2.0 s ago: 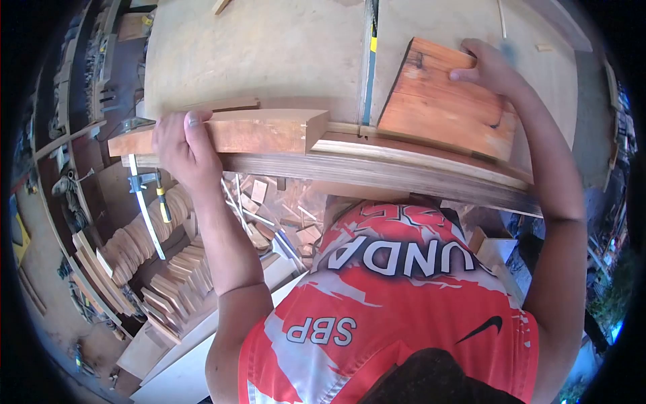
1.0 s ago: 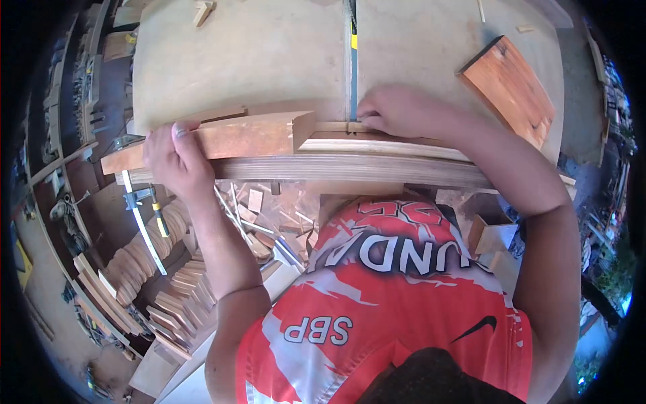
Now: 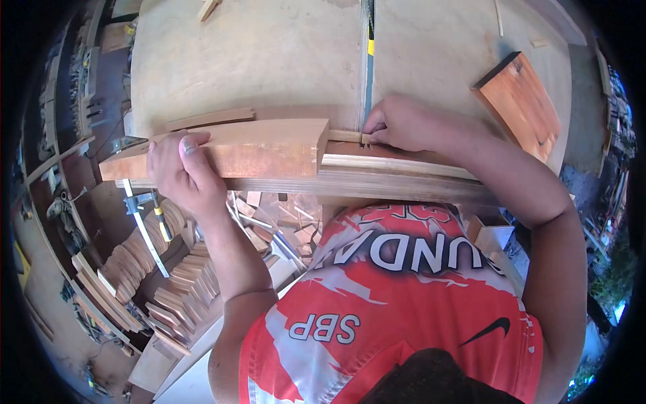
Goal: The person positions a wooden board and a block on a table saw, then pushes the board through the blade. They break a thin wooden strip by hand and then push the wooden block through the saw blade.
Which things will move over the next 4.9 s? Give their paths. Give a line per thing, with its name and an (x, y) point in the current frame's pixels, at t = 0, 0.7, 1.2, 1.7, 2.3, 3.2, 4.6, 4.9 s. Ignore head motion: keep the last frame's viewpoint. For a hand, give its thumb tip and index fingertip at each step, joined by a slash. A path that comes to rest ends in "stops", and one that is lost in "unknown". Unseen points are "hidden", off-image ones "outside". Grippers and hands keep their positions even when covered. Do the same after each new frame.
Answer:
long thick wooden block: (222, 151) (220, 153) (202, 153) (231, 142) stops
thin wooden strip: (423, 145) (423, 145) (423, 145) (413, 116) (401, 127) (362, 138) (405, 142) (405, 142)
thin wooden strip: (210, 118) (210, 118) (210, 118) (210, 118) (210, 118) (210, 118) (207, 123) (255, 89)
short wooden offcut: (345, 136) (342, 136) (327, 243) hidden hidden outside hidden hidden
left hand: (183, 137)/(202, 134) (187, 137)/(205, 135) (195, 146)/(190, 137) (306, 263)/(300, 259) (305, 266)/(305, 262) (205, 111)/(197, 91) (213, 122)/(214, 115) (276, 94)/(267, 88)
right hand: (373, 139)/(369, 133) (354, 132)/(371, 125) (342, 264)/(349, 246) (447, 127)/(446, 114) (418, 133)/(411, 119) (397, 137)/(396, 134) (503, 160)/(509, 150) (511, 166)/(515, 150)

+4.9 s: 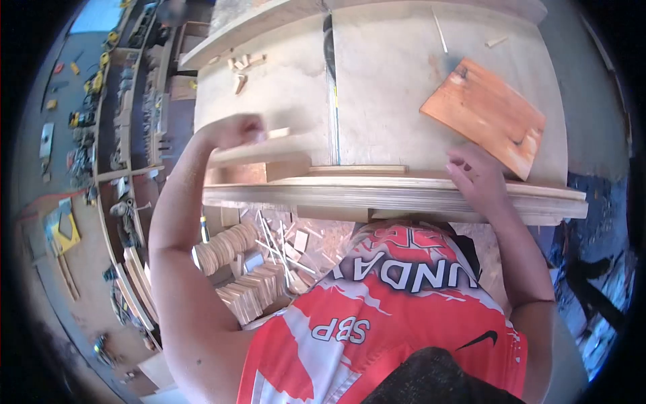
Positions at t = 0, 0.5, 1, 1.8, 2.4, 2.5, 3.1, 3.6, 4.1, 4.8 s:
wide reddish wooden board: (485, 114) (485, 114) (485, 114) (485, 114) (485, 114) (485, 114) (482, 110) (476, 103) (438, 109) (413, 125)
thin wooden strip: (355, 169) (362, 169) (368, 168) (352, 162) (354, 160) (345, 164) hidden hidden hidden (340, 159)
thin wooden strip: (247, 139) (483, 169) (462, 170) (432, 160) (430, 161) hidden hidden hidden hidden (431, 159)
left hand: (265, 143)/(263, 140) (426, 145)/(425, 137) (393, 159)/(386, 159) (391, 160)/(388, 165) (408, 163)/(408, 157) (410, 165)/(408, 161) (407, 159)/(406, 156) (393, 147)/(392, 136) (372, 174)/(369, 169) (373, 173)/(371, 170)
right hand: (447, 167)/(450, 150) (507, 171)/(505, 160) (489, 171)/(494, 171) (449, 167)/(450, 165) (448, 168)/(450, 167) (447, 167)/(447, 167) (488, 81)/(494, 64) (497, 107)/(499, 80) (459, 98)/(455, 66) (424, 116)/(418, 72)

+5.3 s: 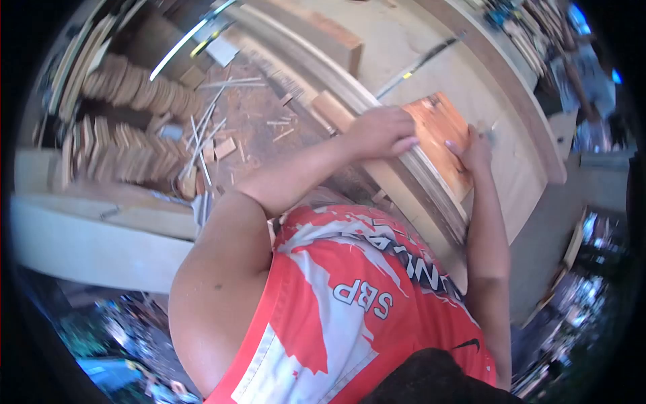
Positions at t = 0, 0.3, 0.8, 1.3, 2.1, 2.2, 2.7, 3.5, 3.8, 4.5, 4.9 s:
wide reddish wooden board: (442, 136) (455, 136) (457, 137) (445, 134) (442, 133) (444, 132) (452, 128) (449, 119) (446, 134) (450, 136) (490, 159)
plywood crosscut sled: (419, 81) (419, 81) (419, 81) (419, 81) (454, 113) (454, 110) (443, 101) (426, 90) (413, 90) stops
left hand: (411, 143)/(404, 135) (331, 158)/(330, 161) (329, 93)/(334, 90) (327, 138)/(329, 138) (451, 170)/(442, 170) (450, 169)/(441, 170) (448, 170)/(437, 169) (447, 165)/(440, 159) (319, 163)/(322, 165) (263, 73)/(264, 70) outside
right hand: (446, 144)/(471, 123) (452, 142)/(476, 127) (454, 140)/(478, 129) (446, 139)/(476, 128) (451, 146)/(479, 129) (451, 145)/(480, 129) (453, 144)/(480, 130) (455, 141)/(475, 124) (454, 143)/(473, 126) (469, 127)/(481, 127) (492, 173)/(502, 173)

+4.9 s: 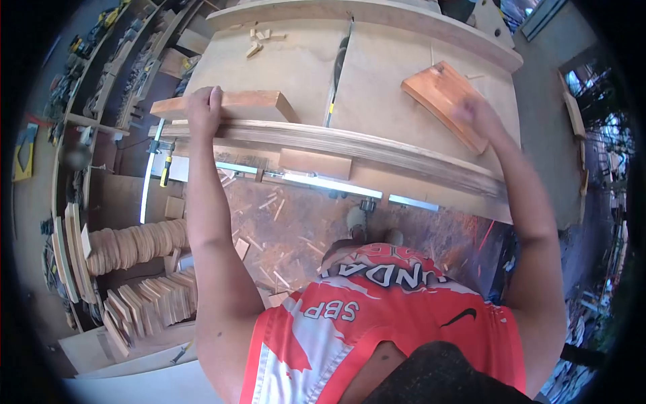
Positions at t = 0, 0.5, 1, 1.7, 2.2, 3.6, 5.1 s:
wide reddish wooden board: (446, 104) (446, 131) (446, 131) (446, 131) (446, 131) (436, 137) (399, 151)
long thick wooden block: (227, 105) (222, 142) (217, 146) (220, 145) (231, 146) stops
thin wooden strip: hidden (343, 177) (343, 177) (346, 173) (312, 172) (323, 173) (323, 173)
left hand: (217, 87)/(217, 89) (200, 124)/(208, 127) (197, 130)/(206, 133) stops
right hand: (456, 114)/(464, 106) (439, 209)/(447, 194) (292, 164)/(303, 160) (352, 166)/(357, 163) (333, 163)/(335, 163) (453, 133)/(462, 115) (389, 125)/(400, 115)

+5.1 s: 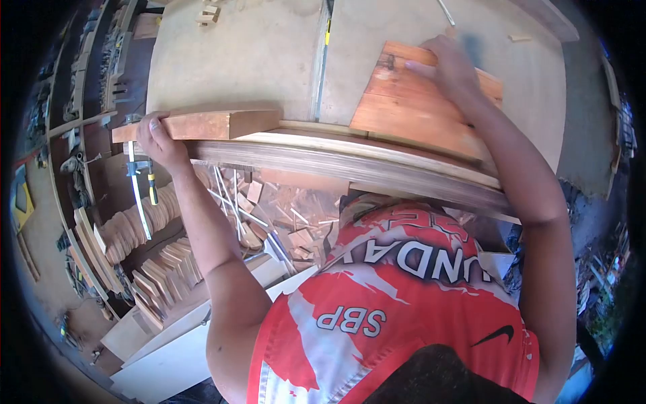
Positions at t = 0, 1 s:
wide reddish wooden board: (424, 99) (409, 91)
long thick wooden block: (197, 125) (178, 130)
right hand: (408, 61)/(424, 47) (444, 91)/(453, 56)

